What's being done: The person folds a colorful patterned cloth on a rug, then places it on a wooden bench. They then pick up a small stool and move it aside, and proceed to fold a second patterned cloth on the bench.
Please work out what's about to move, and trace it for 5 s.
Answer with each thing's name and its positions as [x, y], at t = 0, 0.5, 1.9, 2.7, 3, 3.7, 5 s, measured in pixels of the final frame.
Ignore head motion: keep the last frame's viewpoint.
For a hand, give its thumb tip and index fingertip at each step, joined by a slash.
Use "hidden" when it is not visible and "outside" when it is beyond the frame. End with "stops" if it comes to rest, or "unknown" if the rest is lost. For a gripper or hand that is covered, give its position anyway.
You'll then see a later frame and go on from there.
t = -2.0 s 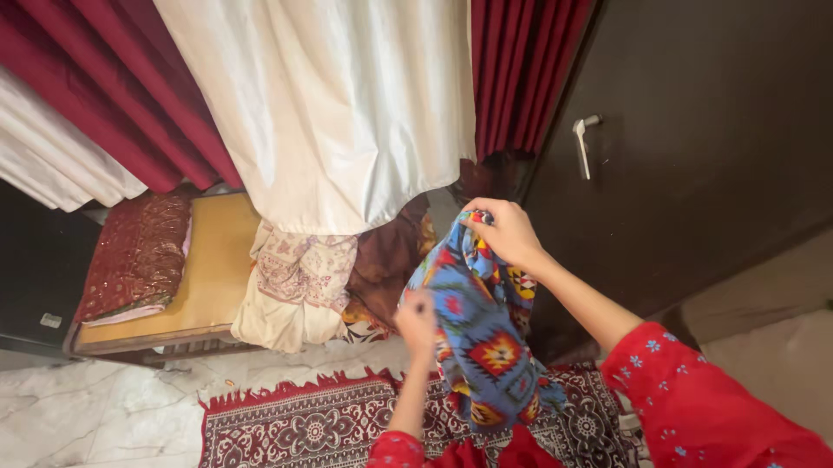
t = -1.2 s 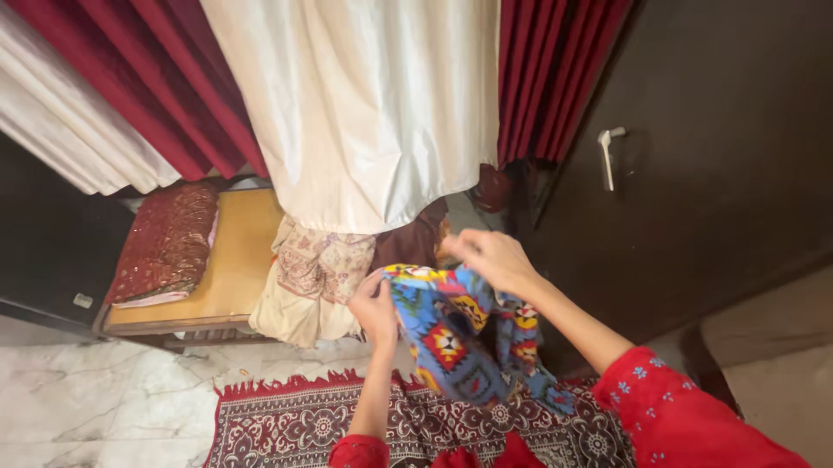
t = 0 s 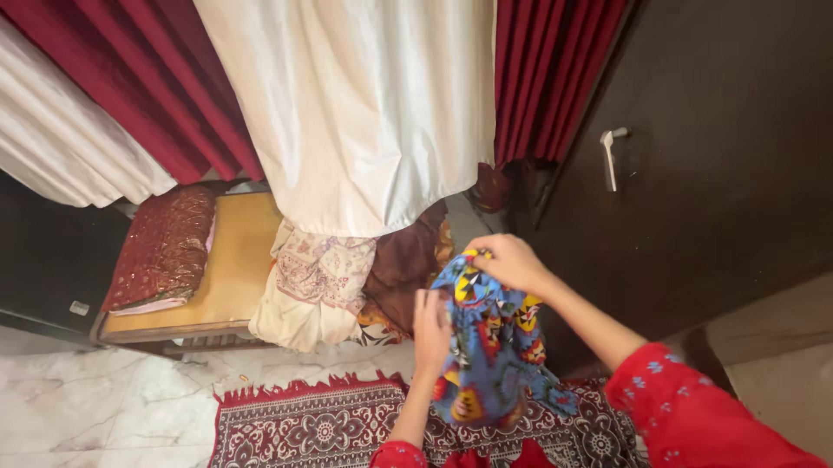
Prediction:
blue cloth with colorful diamond pattern: [492, 338] [500, 329] [505, 320] [499, 320] [488, 323] [458, 315] [467, 319]
left hand: [444, 310]/[445, 294] [447, 312]/[451, 289] [476, 300]/[470, 283] [466, 293]/[468, 282] [418, 288]/[418, 281] [380, 287]/[377, 282] [384, 324]/[377, 320]
right hand: [474, 261]/[468, 255] [491, 247]/[480, 244] [499, 243]/[488, 240] [501, 241]/[493, 239] [493, 252]/[484, 250] [475, 248]/[471, 245] [475, 236]/[471, 229]

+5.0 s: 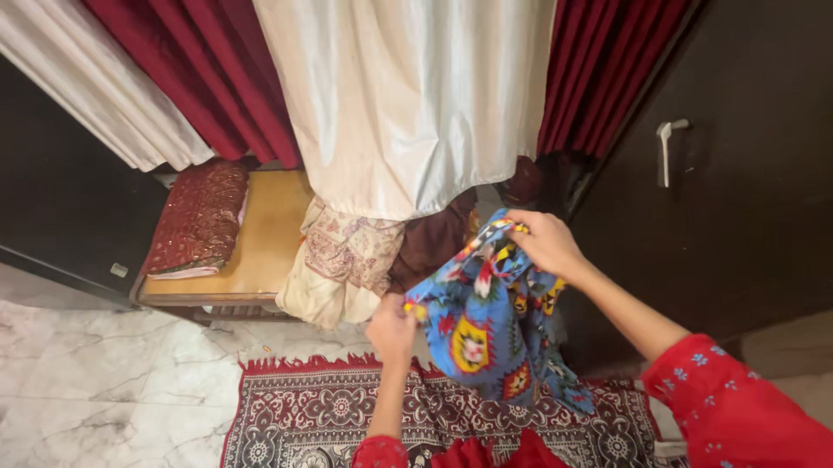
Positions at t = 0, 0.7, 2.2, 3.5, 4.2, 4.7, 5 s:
blue cloth with colorful diamond pattern: [492, 312] [486, 317] [488, 366] [488, 338] [509, 329] [507, 297] [457, 335]
left hand: [409, 311]/[402, 306] [405, 294]/[361, 268] [451, 278]/[454, 265] [456, 303]/[448, 297] [417, 340]/[405, 309] [304, 279]/[303, 276] [338, 387]/[326, 357]
right hand: [507, 229]/[504, 223] [495, 264]/[491, 253] [448, 285]/[442, 235] [463, 247]/[457, 243] [592, 235]/[583, 227] [737, 209]/[734, 196] [630, 413]/[625, 393]

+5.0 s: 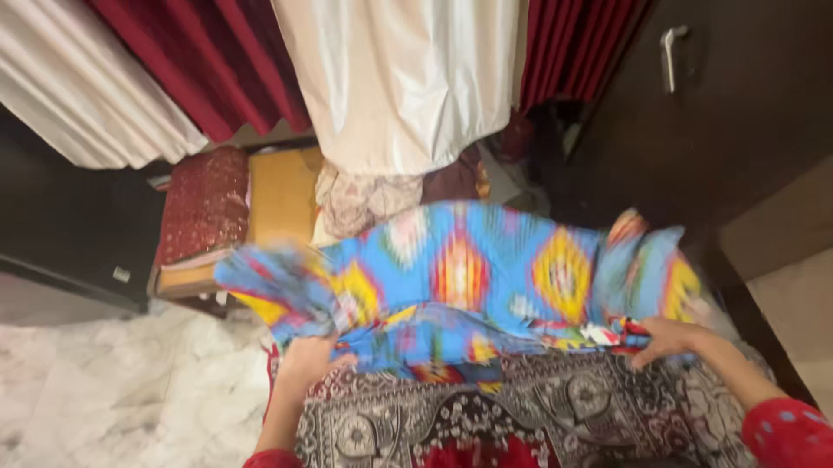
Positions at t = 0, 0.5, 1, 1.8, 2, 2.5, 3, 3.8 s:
blue cloth with colorful diamond pattern: [462, 289] [466, 324] [437, 207] [427, 329] [419, 310] [397, 238] [332, 190] [303, 141]
left hand: [350, 353]/[335, 326] [265, 387]/[258, 395] [165, 290]/[160, 274] [242, 385]/[244, 380] [220, 341]/[239, 335] [145, 246]/[165, 239] [67, 189]/[75, 180] [83, 93]/[91, 89]
right hand: [638, 342]/[631, 324] [640, 313]/[631, 306] [653, 213]/[647, 196] [603, 317]/[602, 308] [590, 273]/[588, 264] [562, 154]/[566, 144] [506, 61]/[508, 44] [478, 17]/outside

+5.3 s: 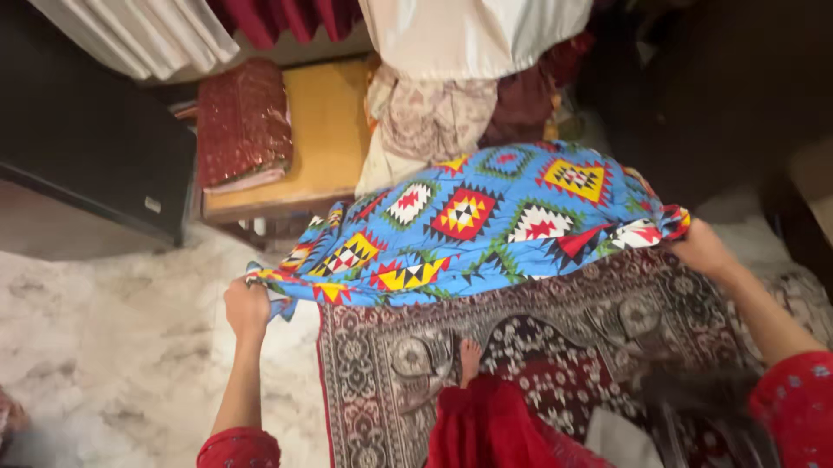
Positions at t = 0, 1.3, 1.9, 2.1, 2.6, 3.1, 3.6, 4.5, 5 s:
blue cloth with colorful diamond pattern: [475, 231] [504, 399] [490, 374] [492, 379] [494, 357] [488, 322] stops
left hand: [255, 279]/[257, 278] outside [407, 430]/[397, 419] [400, 412]/[392, 403] [389, 355]/[393, 352] [391, 291]/[382, 280] [484, 357]/[476, 340] [501, 391]/[498, 371] [518, 382]/[526, 360]
right hand: [656, 237]/[659, 223] outside [606, 393]/[612, 394] [609, 377]/[611, 384] [606, 336]/[603, 336] [580, 264]/[579, 259] [496, 354]/[495, 334] [589, 362]/[593, 362] [611, 353]/[618, 351]

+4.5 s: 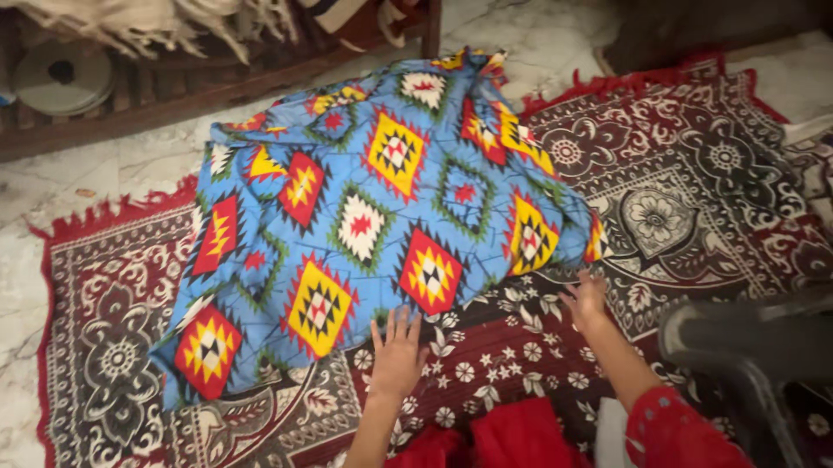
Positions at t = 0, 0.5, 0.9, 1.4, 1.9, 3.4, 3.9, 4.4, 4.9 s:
blue cloth with colorful diamond pattern: [377, 221] [371, 221] [374, 219] [363, 226] [289, 230] [210, 175] [275, 256] [304, 315] [285, 213]
left hand: [425, 350]/[415, 312] [454, 326]/[465, 278] [420, 323]/[411, 299] [273, 366]/[263, 384] [212, 408]/[222, 401] outside [101, 427]/[129, 410] outside/[176, 467] [164, 223]/[109, 206]
right hand: [580, 266]/[586, 266] [621, 239]/[631, 233] [583, 251]/[573, 255] [553, 219]/[556, 212] [217, 360]/[204, 337] outside [519, 287]/[509, 278] [521, 349]/[506, 325] [399, 125]/[422, 101]

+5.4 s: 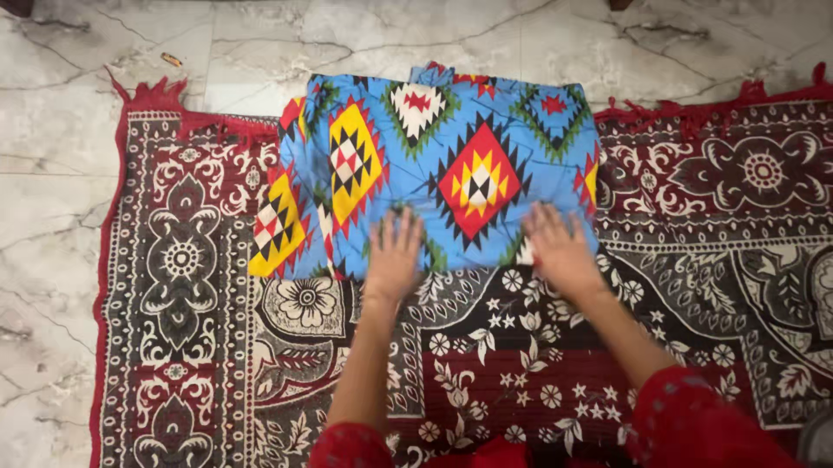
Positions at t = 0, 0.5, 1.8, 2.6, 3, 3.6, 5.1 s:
blue cloth with colorful diamond pattern: [432, 179] [454, 199] outside [663, 453] outside hidden hidden
left hand: [419, 267]/[421, 220] [364, 249]/[358, 212] [442, 392]/[461, 363] [419, 268]/[462, 254] [673, 295]/[675, 242] unknown
right hand: [532, 266]/[518, 220] [554, 286]/[536, 244] outside outside outside unknown

